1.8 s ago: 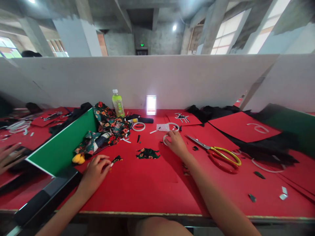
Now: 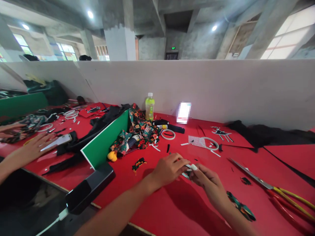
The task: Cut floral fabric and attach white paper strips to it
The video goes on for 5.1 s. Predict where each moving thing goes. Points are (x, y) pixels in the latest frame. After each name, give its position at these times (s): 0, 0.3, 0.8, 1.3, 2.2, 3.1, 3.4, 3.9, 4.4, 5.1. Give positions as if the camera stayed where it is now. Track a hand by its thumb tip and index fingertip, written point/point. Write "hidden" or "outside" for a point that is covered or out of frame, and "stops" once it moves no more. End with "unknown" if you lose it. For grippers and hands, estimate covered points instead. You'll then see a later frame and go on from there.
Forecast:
small dark floral fabric piece: (188, 173) (188, 173) (188, 173) (188, 173) (188, 173) (188, 173) (188, 173) (180, 169) (194, 162) (186, 185)
white double-sided tape roll: (190, 170) (186, 172) (189, 175) (188, 174) (187, 166) (187, 168) (174, 178) (167, 166) (163, 167) (170, 177)
left hand: (188, 167)/(189, 164) (185, 165)/(185, 163) (186, 166)/(187, 162) (185, 165)/(186, 161) (180, 156)/(183, 151) (196, 175)/(198, 170) (178, 160)/(186, 158) (168, 145)/(169, 138) (168, 144)/(171, 140) (182, 155)/(183, 151)
right hand: (193, 168)/(191, 177) (192, 169)/(189, 175) (192, 167)/(190, 176) (196, 171)/(193, 177) (194, 165)/(187, 170) (189, 174)/(183, 172) (185, 171)/(179, 164) (188, 171)/(180, 166) (200, 156)/(196, 159) (189, 178)/(196, 185)

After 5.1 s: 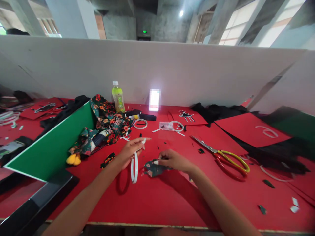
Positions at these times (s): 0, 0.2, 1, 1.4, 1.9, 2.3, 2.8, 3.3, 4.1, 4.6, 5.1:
small dark floral fabric piece: (155, 168) (156, 161) (162, 155) (162, 155) (162, 155) (162, 155) (162, 156) (160, 156) (160, 156) (161, 157) (155, 151)
white double-sided tape roll: (134, 167) (127, 173) (146, 157) (152, 154) (152, 155) (152, 154) (145, 159) (144, 153) (143, 151) (138, 155) (143, 151)
left hand: (147, 143)/(150, 138) (148, 152)/(153, 146) (161, 151)/(165, 143) (164, 149)/(169, 144) (164, 150)/(168, 146) (165, 149)/(164, 149) (157, 154)/(150, 156) (156, 152)/(152, 153) (155, 152)/(149, 148) (147, 157)/(146, 153) (153, 156)/(149, 155)
right hand: (156, 162)/(162, 166) (158, 156)/(159, 158) (175, 143)/(172, 143) (173, 147)/(173, 148) (172, 150)/(171, 150) (172, 150)/(170, 149) (172, 150)/(170, 150) (172, 151)/(170, 150) (172, 151)/(171, 150) (173, 151)/(172, 151) (162, 150)/(158, 136)

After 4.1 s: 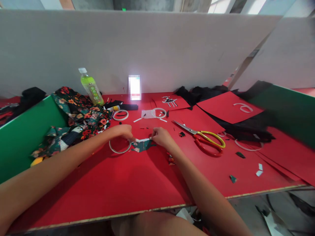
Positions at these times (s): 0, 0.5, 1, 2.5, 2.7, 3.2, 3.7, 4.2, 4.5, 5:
small dark floral fabric piece: (142, 146) (143, 146) (133, 141) (138, 147) (138, 149) (138, 149) (139, 146) (139, 146) (140, 146) (143, 141)
white double-sided tape roll: (120, 143) (117, 148) (122, 143) (121, 144) (122, 144) (120, 141) (116, 141) (108, 139) (110, 139) (117, 139)
left hand: (135, 142)/(127, 139) (126, 149)/(126, 144) (131, 147)/(129, 147) (129, 149)/(128, 147) (128, 148)/(128, 147) (129, 146)/(129, 147) (129, 143)/(131, 141) (122, 144)/(128, 143) (124, 143)/(128, 143) (131, 144)/(134, 144)
right hand: (153, 139)/(152, 138) (154, 139)/(153, 139) (139, 139)/(133, 126) (141, 144)/(139, 147) (140, 146)/(139, 148) (140, 146)/(135, 150) (140, 143)/(137, 147) (133, 140)/(130, 142) (135, 139)/(132, 144) (141, 140)/(138, 144)

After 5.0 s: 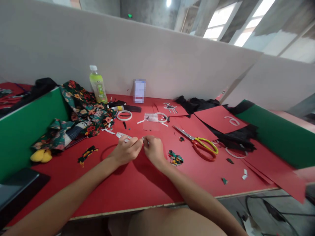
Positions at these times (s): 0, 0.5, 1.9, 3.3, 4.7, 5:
small dark floral fabric piece: (146, 142) (145, 146) (140, 140) (159, 132) (136, 145) (135, 144)
white double-sided tape roll: (125, 138) (122, 134) (120, 135) hidden (119, 143) (119, 142)
left hand: (139, 143)/(141, 144) (134, 138)/(132, 138) (133, 139)/(135, 139) unknown
right hand: (146, 141)/(142, 145) (140, 139)/(139, 133) (137, 135)/(134, 137) (152, 123)/(155, 127) (137, 137)/(133, 138) (136, 136)/(132, 139)

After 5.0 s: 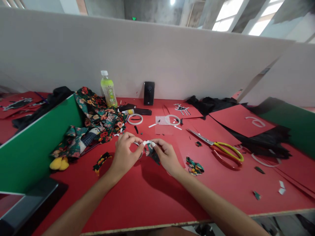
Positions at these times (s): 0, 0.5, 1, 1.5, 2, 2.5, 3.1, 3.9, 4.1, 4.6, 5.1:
small dark floral fabric piece: (151, 151) (149, 148) (151, 149) (154, 151) (154, 151) (154, 150) (151, 151) (155, 156) (155, 155) (147, 151) (147, 148)
white double-sided tape roll: (134, 149) (131, 151) (135, 147) (131, 141) (130, 141) (131, 142) (132, 144) (128, 149) (128, 148) (122, 144) (124, 146)
left hand: (142, 143)/(142, 144) (141, 147)/(145, 146) (144, 148)/(144, 145) (140, 146)/(141, 146) (143, 147)/(141, 149) (143, 147)/(143, 148) (146, 148)/(143, 148) (146, 148)/(145, 150) (145, 146)/(144, 147) (138, 142)/(139, 142) (140, 142)/(140, 142)
right hand: (152, 143)/(148, 146) (149, 147)/(148, 148) (152, 145)/(148, 147) (152, 145)/(151, 149) (153, 145)/(149, 147) (151, 146)/(149, 149) (152, 148)/(147, 150) (151, 148)/(150, 151) (148, 146)/(148, 149) (144, 141)/(142, 143) unknown

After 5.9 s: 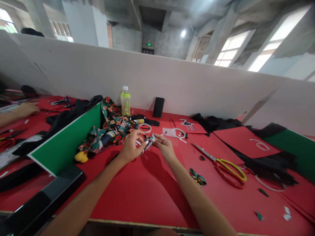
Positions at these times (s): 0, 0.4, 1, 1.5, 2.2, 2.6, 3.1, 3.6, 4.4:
small dark floral fabric piece: (149, 143) (147, 147) (144, 149) (145, 148) (149, 146) (147, 146) (147, 147) (147, 142) (150, 147)
white double-sided tape roll: (137, 146) (136, 151) (134, 152) (137, 151) (135, 148) (133, 150) (132, 151) (136, 151) (134, 153)
left hand: (145, 142)/(144, 136) (143, 144)/(143, 139) (142, 145)/(143, 140) (144, 147)/(144, 141) (143, 143)/(141, 145) (142, 142)/(140, 146) (143, 143)/(141, 146) (145, 147)/(143, 149) (146, 146)/(144, 148)
right hand: (152, 140)/(152, 134) (151, 141)/(150, 141) (147, 144)/(146, 145) (147, 144)/(148, 145) (154, 140)/(156, 143) (152, 141)/(154, 144) (150, 143)/(152, 143) (148, 144)/(149, 141) (152, 143)/(152, 142)

